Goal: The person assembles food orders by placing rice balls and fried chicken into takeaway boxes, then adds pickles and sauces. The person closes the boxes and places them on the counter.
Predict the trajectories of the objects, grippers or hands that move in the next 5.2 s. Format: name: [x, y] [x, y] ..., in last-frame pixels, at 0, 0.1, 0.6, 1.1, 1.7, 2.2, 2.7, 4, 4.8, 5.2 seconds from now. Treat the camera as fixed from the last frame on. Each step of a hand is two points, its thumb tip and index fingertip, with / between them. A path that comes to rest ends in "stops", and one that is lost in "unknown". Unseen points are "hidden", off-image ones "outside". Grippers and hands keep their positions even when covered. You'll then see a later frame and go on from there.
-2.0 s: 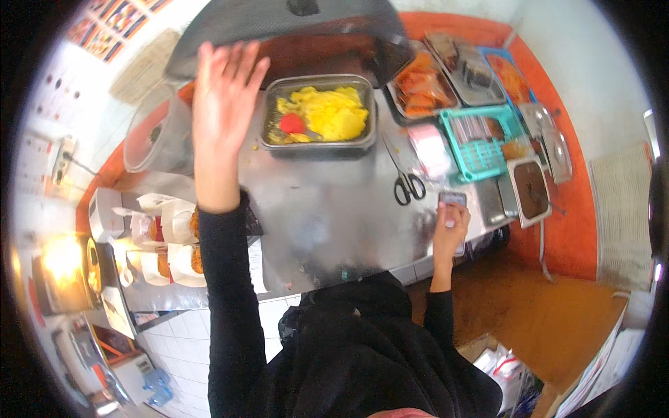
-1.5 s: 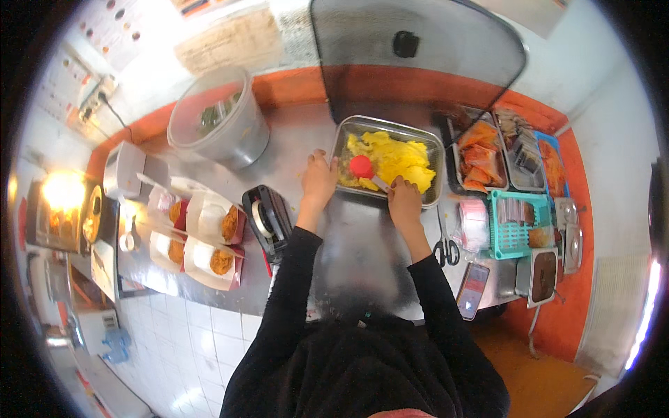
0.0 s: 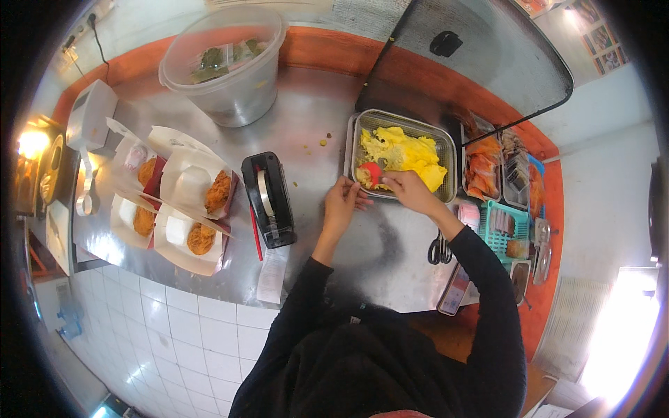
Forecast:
red scoop: [370, 173] [372, 176] [310, 196] [168, 190] [391, 181] [375, 168] [392, 143] [362, 181] [157, 250] [165, 247]
portion of scrambled egg: [364, 176] [368, 176] [344, 166] [275, 168] [212, 173] stops
portion of scrambled egg: hidden hidden hidden hidden hidden hidden hidden [397, 162] [252, 204] [195, 223]
left hand: [357, 182]/[357, 188] [358, 183]/[358, 188] [357, 243]/[360, 242] [284, 307]/[295, 309] [346, 250]/[349, 234] [360, 185]/[352, 173] [357, 193]/[349, 177] [353, 262]/[358, 243] [192, 297]/[206, 300] [206, 298]/[218, 300]
right hand: [386, 188]/[385, 181] [391, 179]/[388, 175] [374, 190]/[362, 184] [233, 192]/[222, 171] [415, 188]/[416, 187] [386, 192]/[388, 193] [401, 167]/[400, 166] [422, 184]/[417, 191] [222, 261]/[215, 234] [212, 261]/[204, 236]

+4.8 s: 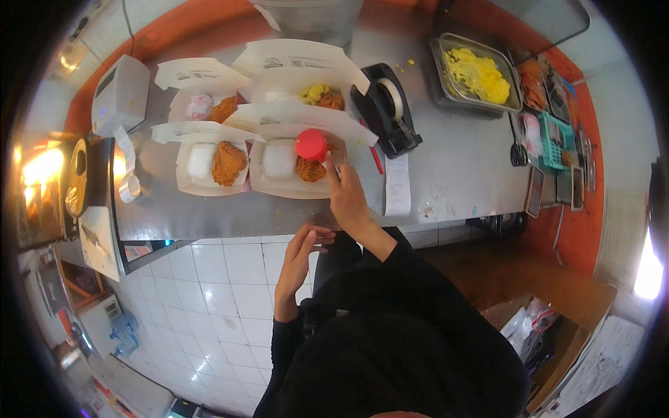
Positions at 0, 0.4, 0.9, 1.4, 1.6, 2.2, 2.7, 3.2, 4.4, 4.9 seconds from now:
red scoop: [311, 145] [298, 149] [306, 144] [494, 106] [477, 87] [462, 66] [469, 55] [475, 62] [464, 86] [473, 71]
portion of scrambled egg: [377, 108] [308, 142] stops
portion of scrambled egg: hidden hidden hidden hidden hidden hidden hidden hidden [456, 85] [474, 68]
left hand: [313, 229]/[328, 231] [325, 230]/[336, 231] [345, 229]/[348, 220] [400, 208]/[410, 212] [449, 184]/[453, 176] [479, 111]/[454, 100] [479, 113]/[455, 100] [471, 106]/[448, 93] [470, 105]/[450, 97] [468, 124]/[463, 116]
right hand: [336, 185]/[330, 153] [324, 187]/[320, 156] [332, 191]/[321, 162] [503, 138]/[495, 126] [489, 100]/[488, 98] [470, 79]/[469, 73] [480, 78]/[478, 67] [483, 86]/[482, 76] [479, 86]/[472, 89] [496, 83]/[486, 80]

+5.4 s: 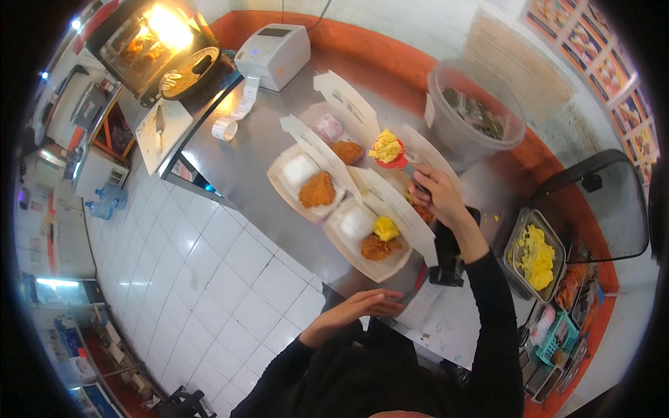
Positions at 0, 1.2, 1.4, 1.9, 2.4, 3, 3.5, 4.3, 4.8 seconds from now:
red scoop: [389, 153] [544, 263] [541, 267] [516, 263] [514, 258] [426, 242] [334, 180] [530, 243] [527, 252]
portion of scrambled egg: [387, 146] [346, 133] stops
portion of scrambled egg: hidden hidden hidden hidden [517, 257] [431, 240] [385, 212] [339, 185] [339, 185]
left hand: [383, 294]/[401, 296] [474, 309]/[478, 308] [507, 274]/[500, 259] [512, 268]/[504, 255] [510, 269]/[502, 258] [435, 329]/[440, 329] [321, 285]/[343, 289] [359, 286]/[374, 296] [377, 299]/[387, 299]
right hand: [418, 173]/[406, 166] [544, 274]/[545, 271] [532, 280]/[533, 280] [510, 280]/[512, 279] [526, 267]/[521, 267] [459, 275]/[441, 264] [349, 213]/[347, 187] [525, 263]/[527, 254] unknown

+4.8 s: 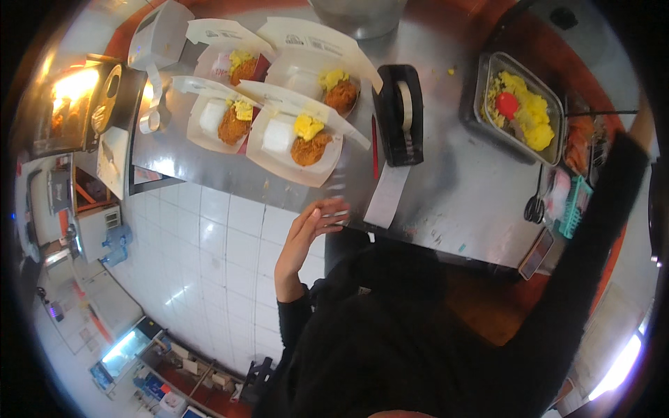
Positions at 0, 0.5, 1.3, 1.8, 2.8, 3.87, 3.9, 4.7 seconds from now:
packet of green pickles: hidden hidden hidden hidden [394, 79] [315, 79] stops
left hand: [317, 207]/[339, 203] [277, 187]/[295, 174] [178, 156]/[190, 148] [167, 117]/[179, 112] [284, 50]/[292, 39] [272, 169]/[277, 166] [275, 170]/[279, 167] [269, 156]/[286, 132]

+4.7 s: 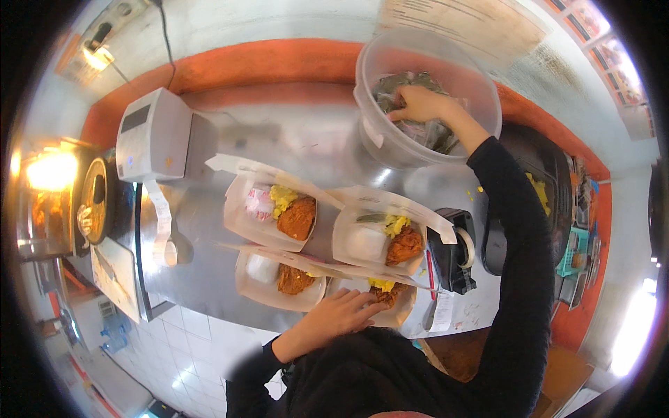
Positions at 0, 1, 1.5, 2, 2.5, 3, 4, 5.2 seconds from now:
packet of green pickles: hidden [270, 197] [250, 205] hidden hidden hidden hidden hidden
packet of orange-brown sauce: hidden hidden hidden hidden hidden [588, 265] [574, 261] [574, 290]
left hand: [369, 322]/[386, 303] [267, 293]/[265, 276] [229, 210]/[234, 198] [235, 201]/[240, 185] [495, 287]/[494, 270] [584, 261]/[586, 258] [576, 257]/[578, 253] [574, 281]/[576, 277]
right hand: [398, 103]/[397, 97] [264, 214]/[253, 194] [330, 233]/[344, 208] [519, 320]/[526, 314] [566, 282]/[564, 281] [541, 303]/[541, 306] [541, 305]/[540, 308] [573, 291]/[573, 282]

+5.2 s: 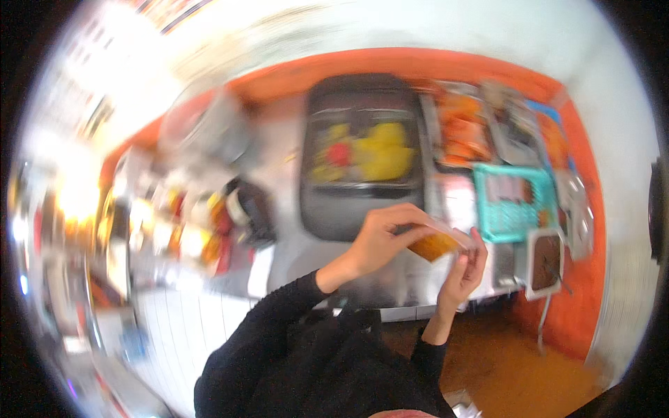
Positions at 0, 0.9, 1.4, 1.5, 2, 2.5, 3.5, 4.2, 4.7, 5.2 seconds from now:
red pen: [241, 244] [241, 244] [241, 244] [241, 244] [238, 269] [261, 295] [268, 289] [268, 290] [274, 292] [267, 293]
packet of orange-brown sauce: [431, 245] [197, 259] stops
packet of orange-brown sauce: [445, 240] [210, 195] [201, 198] stops
left hand: [425, 228]/[429, 222] [194, 258]/[195, 253] [191, 256]/[189, 252] [189, 256]/[184, 251] [235, 287]/[237, 284] [252, 292]/[255, 285] [260, 276]/[262, 255] stops
right hand: [466, 253]/[470, 239] [189, 191]/[194, 189] [218, 206]/[222, 206] [243, 234]/[246, 233] [249, 281]/[252, 278] [263, 285]/[264, 278] [266, 274]/[270, 277] [266, 276]/[270, 278] [275, 278]/[279, 282] [268, 280]/[270, 283]

